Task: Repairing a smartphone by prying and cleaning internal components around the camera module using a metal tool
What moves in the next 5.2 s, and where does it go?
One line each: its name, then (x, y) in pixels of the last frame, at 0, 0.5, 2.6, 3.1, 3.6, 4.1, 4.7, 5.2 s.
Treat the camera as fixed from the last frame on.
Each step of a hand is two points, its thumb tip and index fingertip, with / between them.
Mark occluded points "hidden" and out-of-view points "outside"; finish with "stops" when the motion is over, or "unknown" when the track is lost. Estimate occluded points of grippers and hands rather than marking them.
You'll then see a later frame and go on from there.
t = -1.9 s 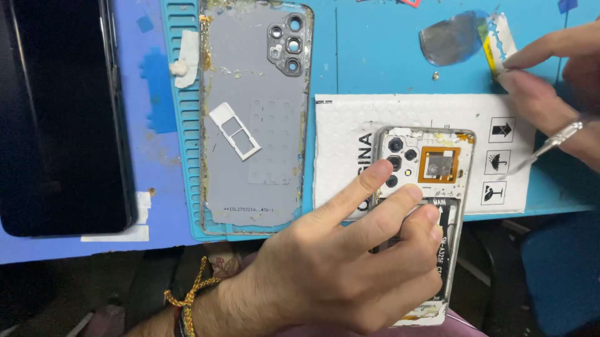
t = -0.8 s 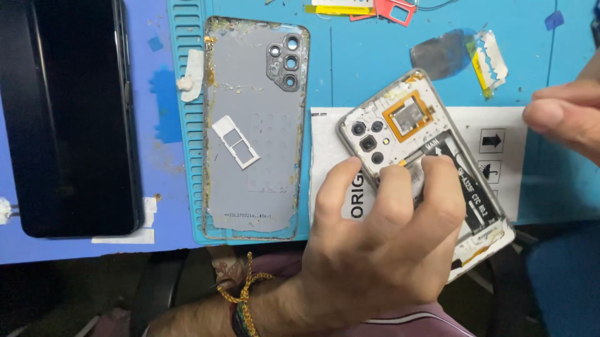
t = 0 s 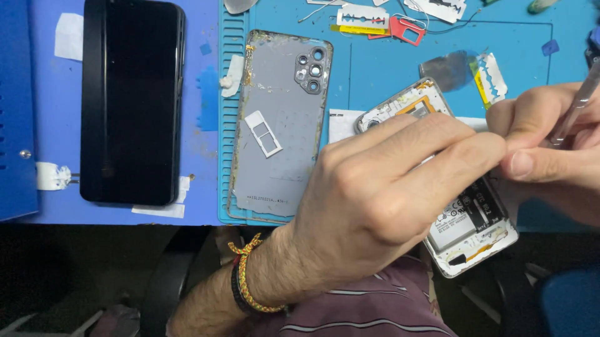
opened smartphone with exposed internals: (437, 178) (437, 178) (437, 178) (428, 167) (418, 225) (411, 218) (413, 226) (413, 224)
flat metal pry tool: (577, 105) (598, 106) hidden hidden hidden (512, 182) (509, 193) (512, 188)
left hand: (467, 141)/(495, 152) (481, 136)/(499, 124) (360, 206)/(382, 168) (494, 219)/(502, 214) (445, 261)/(458, 241) (449, 272)/(440, 241) (431, 234)/(439, 238) (415, 219)/(437, 232)
right hand: (508, 168)/(512, 161) (497, 151)/(477, 141) (529, 118)/(525, 83) unknown

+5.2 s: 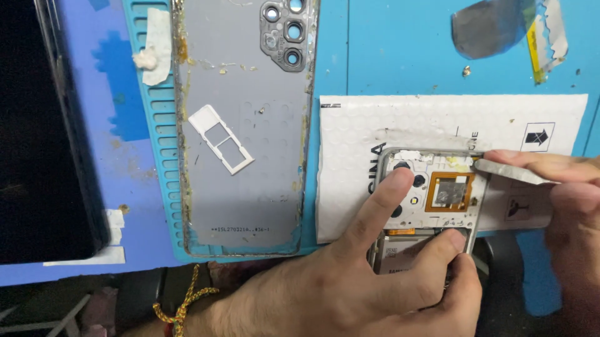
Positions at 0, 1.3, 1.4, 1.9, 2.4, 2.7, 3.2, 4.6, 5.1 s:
flat metal pry tool: (532, 177) (527, 176) (527, 178) (521, 173) (525, 173) (527, 173) (526, 174) (512, 174) (514, 177)
left hand: (431, 249)/(460, 266) (453, 325)/(459, 304) (454, 324)/(460, 302) (449, 330)/(459, 310) (452, 335)/(458, 311) (448, 328)/(456, 312) (450, 329)/(456, 315) (457, 332)/(461, 311) (461, 335)/(460, 314)
right hand: (574, 183)/(540, 178) (551, 183)/(521, 170) (547, 187)/(537, 176) (543, 183)/(546, 183) (545, 184)/(530, 171) (550, 176)/(545, 176) (547, 179)/(567, 183) (532, 178)/(541, 175) (533, 176)/(518, 177)

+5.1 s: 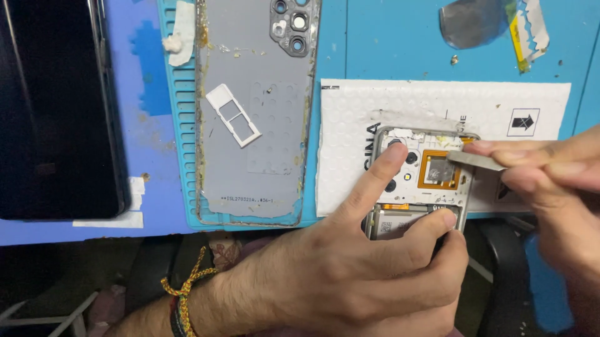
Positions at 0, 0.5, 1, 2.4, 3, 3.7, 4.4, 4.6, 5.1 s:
flat metal pry tool: (504, 167) (511, 161) (502, 157) (523, 160) (509, 161) (517, 159) (509, 160) (496, 161) (499, 156)
left hand: (437, 285)/(443, 277) (435, 284)/(440, 272) (441, 290)/(439, 274) (456, 323)/(436, 275) (454, 306)/(434, 275) (457, 314)/(432, 278) (454, 301)/(433, 281) (457, 308)/(434, 279) (448, 297)/(431, 283)
right hand: (521, 165)/(508, 167) (525, 163)/(499, 162) (513, 161)/(500, 160) (535, 161)/(506, 160) (523, 169)/(556, 169) (526, 159)/(513, 163) (520, 171)/(562, 167) (508, 169)/(531, 169) (509, 161)/(532, 174)

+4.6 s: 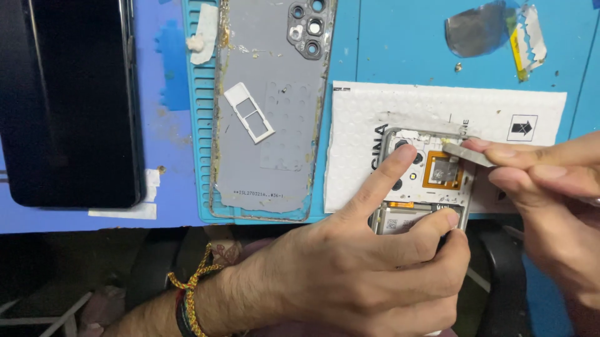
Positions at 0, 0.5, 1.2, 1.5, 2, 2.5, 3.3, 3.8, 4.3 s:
left hand: (460, 299)/(436, 273) (451, 288)/(434, 276) (452, 291)/(435, 272) (458, 305)/(435, 272) (453, 292)/(434, 273) (455, 290)/(435, 277) (457, 293)/(437, 277) (463, 301)/(438, 278) (445, 288)/(432, 277)
right hand: (506, 173)/(528, 173) (507, 166)/(529, 178) (509, 167)/(547, 177) (505, 166)/(539, 178) (499, 163)/(514, 167) (506, 171)/(533, 171) (505, 165)/(537, 173) (505, 169)/(539, 172) (589, 160)/(515, 100)

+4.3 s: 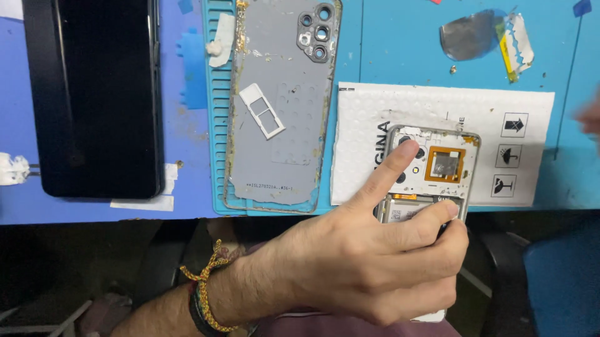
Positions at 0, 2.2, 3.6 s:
opened smartphone with exposed internals: (425, 215) (420, 204) (416, 205)
flat metal pry tool: hidden (545, 140) (484, 154)
left hand: (446, 263)/(434, 259) (453, 252)/(445, 238) (447, 259)/(448, 230)
right hand: (583, 160)/(510, 103) (590, 148)/(548, 139) (529, 174)/(516, 159)

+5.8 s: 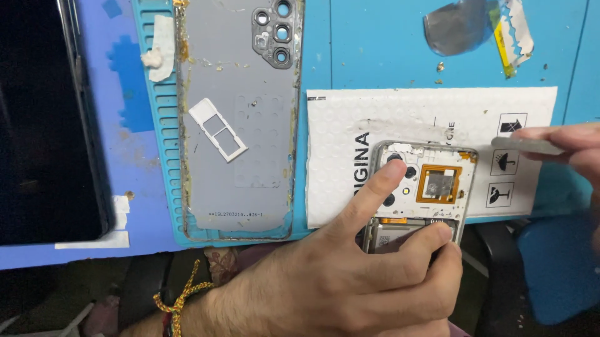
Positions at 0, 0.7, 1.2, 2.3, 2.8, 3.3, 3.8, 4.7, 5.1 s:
flat metal pry tool: (548, 148) (517, 168) (486, 161) (482, 156) (495, 160) (488, 157) (519, 141) (491, 152) (509, 152)
left hand: (467, 334)/(450, 262) (443, 289)/(450, 269) (441, 294)/(441, 272) (431, 312)/(428, 290) (430, 313)/(423, 297) (427, 308)/(422, 298) (441, 294)/(437, 276) (432, 288)/(444, 262) (430, 286)/(435, 276)
right hand: (582, 191)/(554, 147) (545, 167)/(522, 174) (526, 184)/(531, 167) (512, 170)/(484, 159) (508, 162)/(497, 162) (524, 153)/(501, 148) (555, 139)/(523, 133) (525, 145)/(489, 150) (541, 143)/(500, 151)

